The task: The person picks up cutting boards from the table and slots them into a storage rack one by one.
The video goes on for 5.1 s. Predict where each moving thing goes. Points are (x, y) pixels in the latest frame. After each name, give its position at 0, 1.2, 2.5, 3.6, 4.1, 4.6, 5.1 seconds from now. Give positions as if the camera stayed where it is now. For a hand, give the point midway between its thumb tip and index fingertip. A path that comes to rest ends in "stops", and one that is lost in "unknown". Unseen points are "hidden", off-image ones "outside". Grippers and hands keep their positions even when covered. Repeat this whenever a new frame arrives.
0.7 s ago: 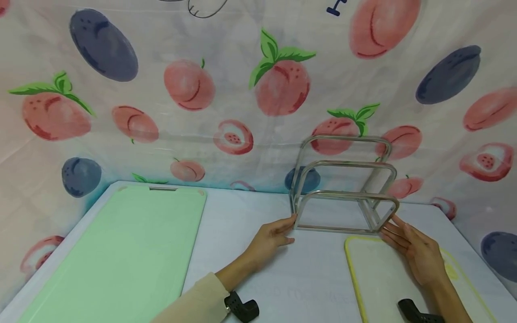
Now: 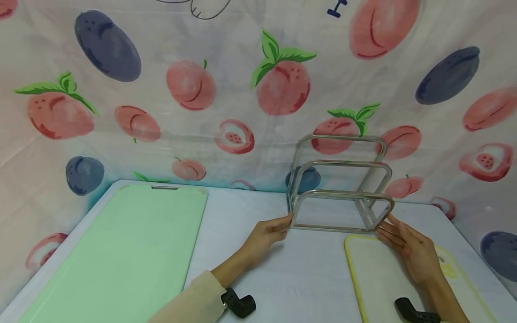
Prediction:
metal wire storage rack: (339, 185) (336, 185) (332, 185) (330, 185) (328, 185) (326, 184) (323, 185)
left hand: (291, 224) (288, 220) (282, 219) (280, 219) (277, 218) (273, 218) (272, 218)

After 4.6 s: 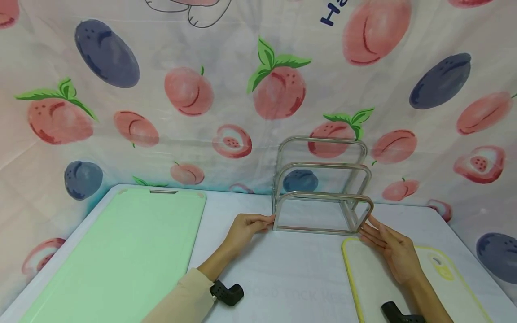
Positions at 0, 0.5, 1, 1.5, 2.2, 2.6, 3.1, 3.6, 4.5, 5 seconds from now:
metal wire storage rack: (322, 187) (320, 188) (317, 188) (315, 187) (314, 186) (313, 187) (310, 187) (305, 186) (299, 185) (296, 186)
left hand: (271, 220) (269, 221) (266, 222) (264, 221) (262, 220) (262, 222) (260, 223) (256, 224) (249, 221) (246, 220)
right hand: (375, 223) (373, 223) (369, 224) (368, 224) (366, 223) (365, 224) (362, 224) (357, 222) (350, 223) (347, 224)

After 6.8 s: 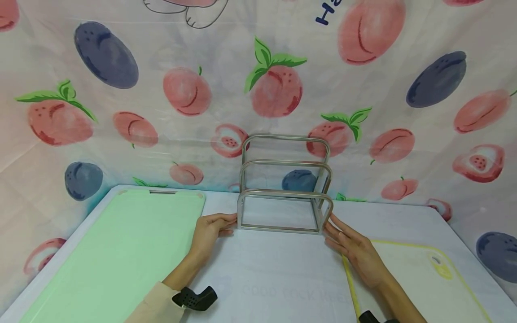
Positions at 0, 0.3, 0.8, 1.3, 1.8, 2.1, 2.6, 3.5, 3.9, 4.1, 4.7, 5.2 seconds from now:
metal wire storage rack: (285, 184) (285, 184) (284, 184) (281, 184) (279, 183) (277, 183) (276, 184) (276, 187) (277, 187) (277, 186) (277, 190) (275, 193)
left hand: (233, 217) (233, 217) (232, 217) (230, 216) (226, 215) (225, 214) (224, 215) (224, 220) (225, 219) (225, 219) (222, 226) (221, 229)

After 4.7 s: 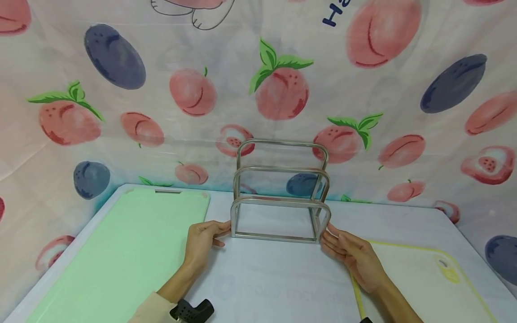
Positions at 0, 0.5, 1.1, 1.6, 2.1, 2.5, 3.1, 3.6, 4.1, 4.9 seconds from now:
left hand: (227, 225) (225, 229) (224, 229) (223, 232) (221, 233) (220, 231) (196, 232) (131, 227) (98, 228) (90, 232)
right hand: (335, 232) (335, 235) (335, 236) (334, 237) (335, 237) (334, 236) (287, 256) (237, 241) (209, 236) (191, 244)

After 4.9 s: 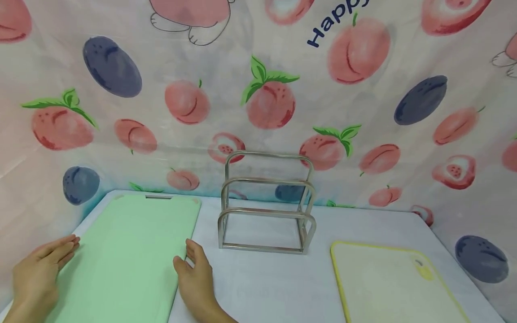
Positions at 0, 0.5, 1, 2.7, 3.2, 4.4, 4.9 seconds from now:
large mint green cutting board: (120, 262) (120, 262) (120, 262) (123, 258) (123, 257) (128, 242) (124, 236)
right hand: (183, 247) (183, 250) (182, 253) (186, 246) (181, 247) (190, 231) unknown

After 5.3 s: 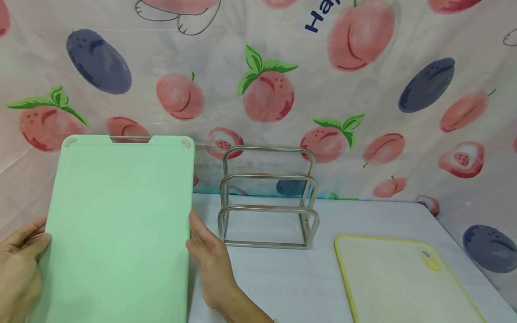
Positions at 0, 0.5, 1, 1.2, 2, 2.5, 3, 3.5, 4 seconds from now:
large mint green cutting board: (118, 231) (113, 226) (106, 220) (101, 218) (94, 212) (88, 209) (83, 210) (83, 209) (76, 210)
left hand: (52, 223) (40, 220) (29, 218) (22, 220) (12, 215) (4, 220) unknown

